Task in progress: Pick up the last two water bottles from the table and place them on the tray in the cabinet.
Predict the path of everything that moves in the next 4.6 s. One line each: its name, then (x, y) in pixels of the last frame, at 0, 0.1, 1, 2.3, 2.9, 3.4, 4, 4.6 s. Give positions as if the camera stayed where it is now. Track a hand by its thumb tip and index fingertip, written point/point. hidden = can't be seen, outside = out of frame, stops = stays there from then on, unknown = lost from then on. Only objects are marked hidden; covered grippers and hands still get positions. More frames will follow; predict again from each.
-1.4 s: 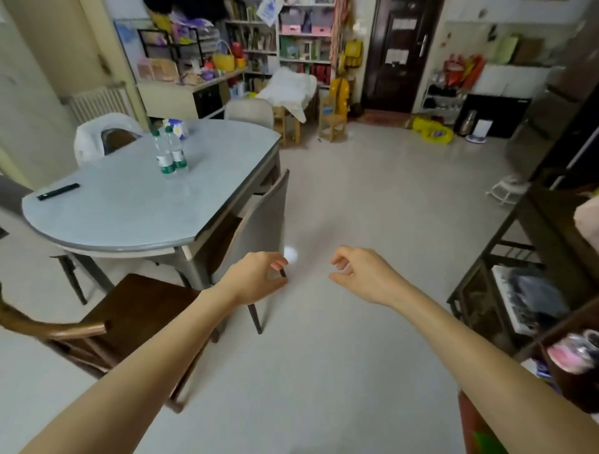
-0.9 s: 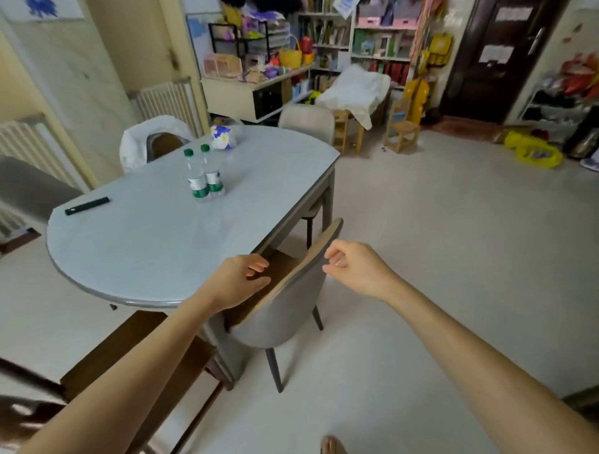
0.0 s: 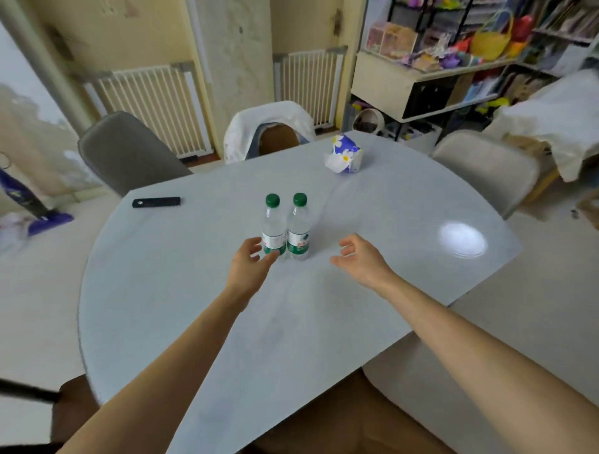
clear water bottle with green cap: (274, 230) (274, 230) (272, 252) hidden hidden hidden hidden hidden
clear water bottle with green cap: (299, 229) (299, 229) (302, 243) hidden hidden hidden hidden hidden
left hand: (276, 249)/(262, 238) (277, 237)/(258, 227) (285, 252)/(271, 236) unknown
right hand: (330, 258)/(340, 245) (320, 241)/(330, 225) (300, 247)/(300, 228) unknown

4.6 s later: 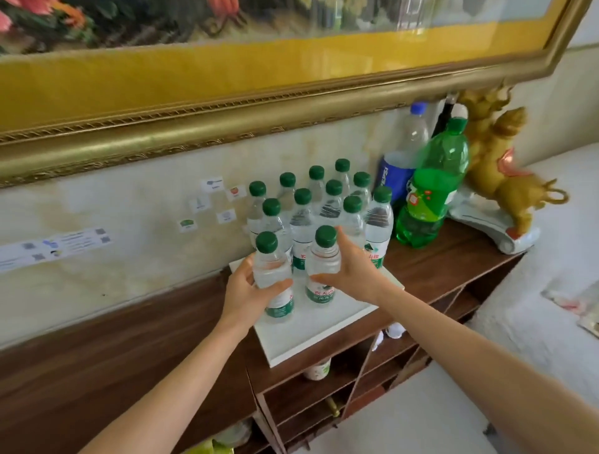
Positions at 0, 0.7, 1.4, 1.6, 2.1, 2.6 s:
clear water bottle with green cap: (273, 278) (276, 272) (288, 266) stops
clear water bottle with green cap: (323, 267) (318, 263) (320, 253) stops
left hand: (290, 283)/(276, 259) (291, 295)/(274, 270) (308, 285)/(281, 267) (306, 285)/(284, 265) (309, 279)/(279, 253) (328, 272)/(267, 263)
right hand: (310, 276)/(327, 223) (315, 254)/(303, 220) (321, 244)/(304, 206) (318, 238)/(308, 208) (322, 226)/(314, 201) (367, 241)/(383, 231)

